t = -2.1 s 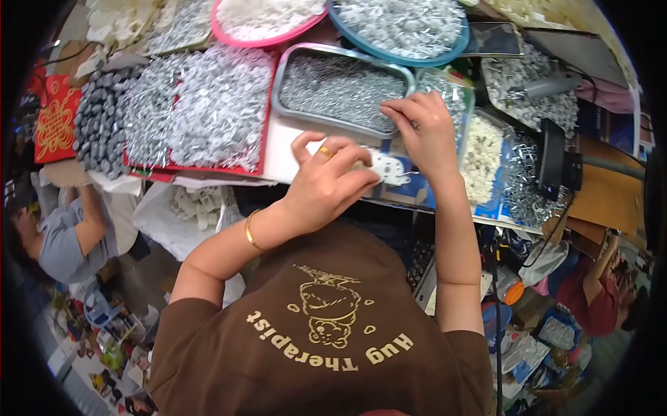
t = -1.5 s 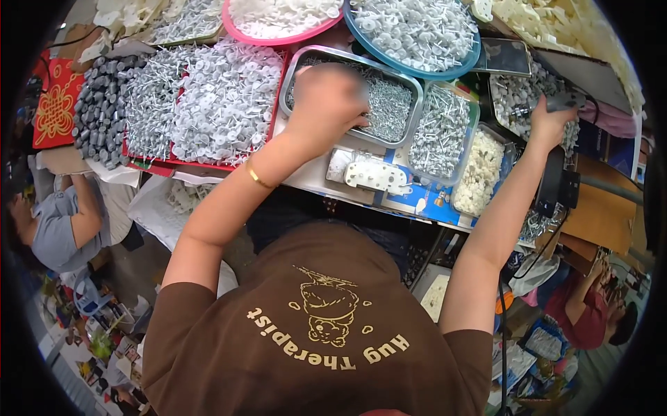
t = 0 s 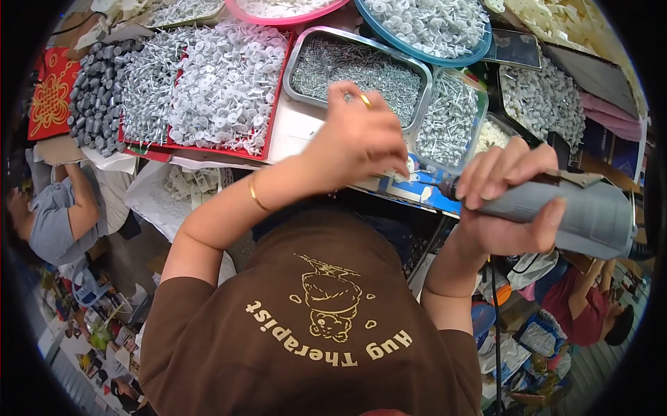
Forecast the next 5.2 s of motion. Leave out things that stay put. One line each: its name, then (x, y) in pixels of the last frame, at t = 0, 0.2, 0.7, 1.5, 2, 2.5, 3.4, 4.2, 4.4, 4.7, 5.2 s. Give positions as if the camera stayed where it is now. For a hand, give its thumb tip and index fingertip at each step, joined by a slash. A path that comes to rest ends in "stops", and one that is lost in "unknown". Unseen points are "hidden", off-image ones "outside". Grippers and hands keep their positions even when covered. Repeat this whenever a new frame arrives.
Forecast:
gray electric screwdriver: (552, 211) (536, 218) (512, 224) (466, 162) (383, 148) (256, 213) (470, 212) (567, 92) (563, 105) stops
white plastic gearbox: (394, 173) (397, 174) (404, 176) (370, 156) (369, 162) (349, 160) (368, 158) (361, 170) (244, 160) hidden hidden
left hand: (405, 172)/(394, 163) (406, 190)/(398, 177) (399, 182)/(409, 158) (367, 179)/(358, 148) (375, 179)/(368, 147) (367, 174)/(363, 147) (368, 174)/(365, 146) (342, 165)/(351, 135) (239, 154)/(243, 127) (165, 188)/(164, 177) outside
right hand: (566, 212)/(523, 139) (548, 241)/(497, 145) (476, 213)/(454, 172) (426, 172)/(420, 141) (473, 158)/(439, 119) (390, 191)/(389, 142) (424, 183)/(419, 159) (552, 80)/(557, 93) (543, 131)/(546, 131) (510, 173)/(516, 172) (516, 164)/(519, 162)

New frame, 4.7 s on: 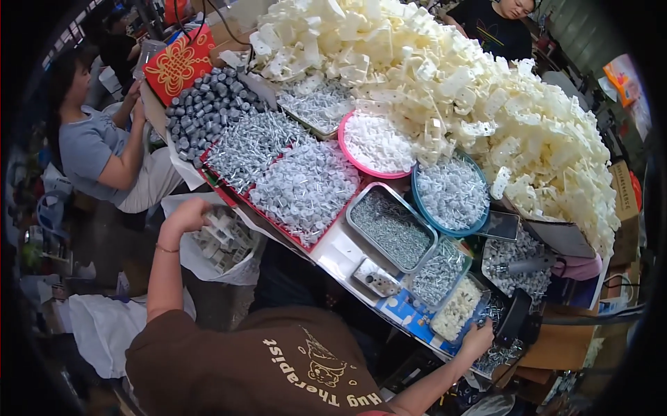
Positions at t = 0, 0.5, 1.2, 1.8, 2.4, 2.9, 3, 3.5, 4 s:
white plastic gearbox housing: hidden hidden (338, 192) (380, 293) stops
left hand: (210, 221)/(213, 212) (335, 106)/(336, 100) (339, 193)/(343, 174) (375, 283)/(379, 280) (380, 279)/(383, 278) (377, 279)/(377, 275) (378, 278)/(377, 275) (381, 280)/(380, 276) (317, 163)/(316, 157)
right hand: (477, 323)/(483, 323) (484, 316)/(487, 315) (492, 311)/(494, 310) (419, 298)/(419, 285) (415, 301)/(412, 290) (399, 302)/(397, 294) (391, 303)/(390, 297) (447, 295)/(455, 293) (442, 291)/(443, 292)

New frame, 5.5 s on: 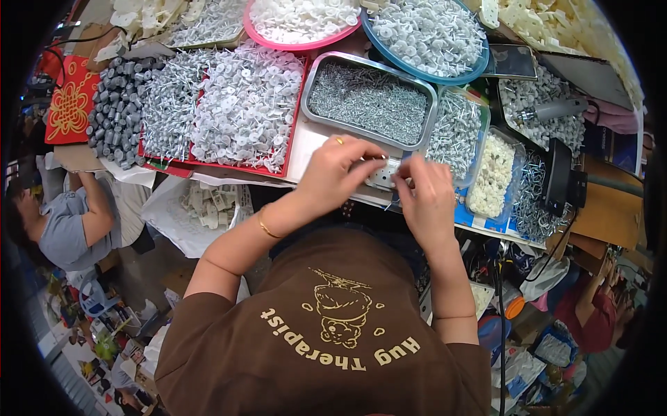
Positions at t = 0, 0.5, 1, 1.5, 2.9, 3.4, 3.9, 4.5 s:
white plastic gearbox housing: (386, 174) (399, 178) (389, 177) (389, 177) (398, 179) (389, 178) stops
white gear on metal shaft: hidden hidden (440, 101) (439, 135) hidden hidden hidden hidden
small white gear with axle: hidden hidden hidden hidden hidden hidden (224, 19) (380, 141)
left hand: (375, 165)/(376, 156) (388, 177)/(386, 171) (296, 24)/(288, 24) (342, 83)/(341, 79) (389, 175)/(385, 165) (235, 22)/(228, 16) (243, 19)/(242, 16) (374, 144)/(373, 139)
right hand: (400, 178)/(404, 172) (447, 56)/(456, 56) (450, 80)/(456, 88) (435, 123)/(436, 118) (392, 102)/(402, 99) (411, 132)/(416, 129) (430, 139)/(432, 133) (397, 145)/(393, 136)

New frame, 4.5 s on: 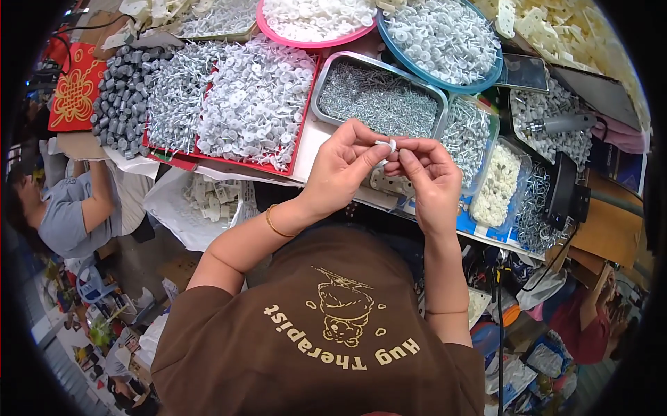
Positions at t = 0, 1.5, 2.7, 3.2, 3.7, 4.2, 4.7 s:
cream plastic gearbox cover: (505, 18) (505, 18) (505, 18) (505, 18) (505, 18) (505, 14) (505, 127)
left hand: (383, 148)/(382, 143) (183, 78)/(184, 67) (361, 178)/(377, 175) (370, 182)/(380, 177) (370, 185)/(366, 169) (157, 86)/(152, 83) (193, 80)/(181, 69)
right hand: (406, 151)/(402, 141) (499, 134)/(501, 125) (424, 194)/(428, 189) (399, 187)/(404, 183) (490, 50)/(504, 42) (494, 31)/(497, 19) (514, 127)/(516, 115)

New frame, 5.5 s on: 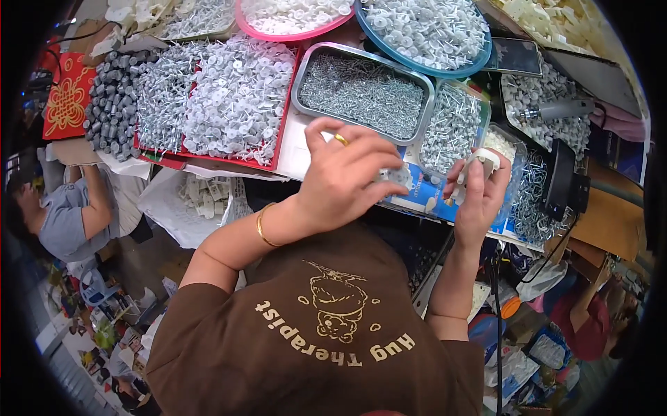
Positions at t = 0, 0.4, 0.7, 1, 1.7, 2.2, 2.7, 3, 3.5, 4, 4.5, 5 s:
white plastic gearbox housing: (392, 178) (392, 175) (393, 176) (380, 170) (378, 176) (384, 180) stops
cream plastic gearbox cover: (477, 170) (471, 175) (457, 175) (431, 182) (378, 170) (385, 173) stops
left hand: (396, 190)/(395, 164) (399, 187)/(394, 168) (396, 191)/(395, 167) (362, 182)/(364, 156) (367, 196)/(369, 153) (369, 189)/(374, 160) (370, 190)/(377, 155) (361, 185)/(375, 157) (358, 182)/(374, 157) (374, 180)/(366, 158) (373, 177)/(368, 157) (365, 179)/(376, 157)
right hand: (478, 160)/(476, 149) (474, 166)/(472, 161) (478, 176)/(461, 162) (428, 182)/(442, 163) (381, 189)/(388, 158) (398, 189)/(404, 164) (398, 189)/(404, 164) (395, 187)/(404, 165) (377, 212)/(393, 195) (407, 188)/(413, 184) (421, 175)/(418, 164) (483, 177)/(488, 174)

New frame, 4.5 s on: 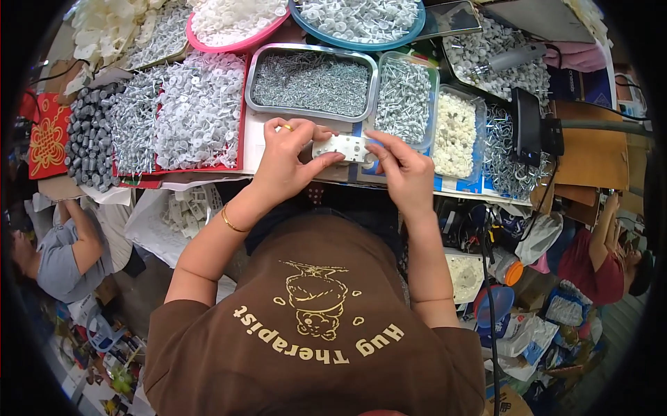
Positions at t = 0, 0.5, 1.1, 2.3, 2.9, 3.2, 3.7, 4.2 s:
left hand: (333, 160)/(324, 141) (327, 163)/(331, 139) (300, 95)/(294, 91) (279, 143)/(275, 147) (300, 155)/(296, 154) (293, 136)/(291, 134) (341, 171)/(344, 165) (310, 107)/(313, 102)
right hand: (379, 147)/(374, 138) (448, 141)/(452, 138) (393, 161)/(399, 154) (354, 99)/(358, 97) (358, 130)/(360, 123) (352, 103)/(356, 98) (372, 128)/(376, 124) (442, 62)/(453, 55)

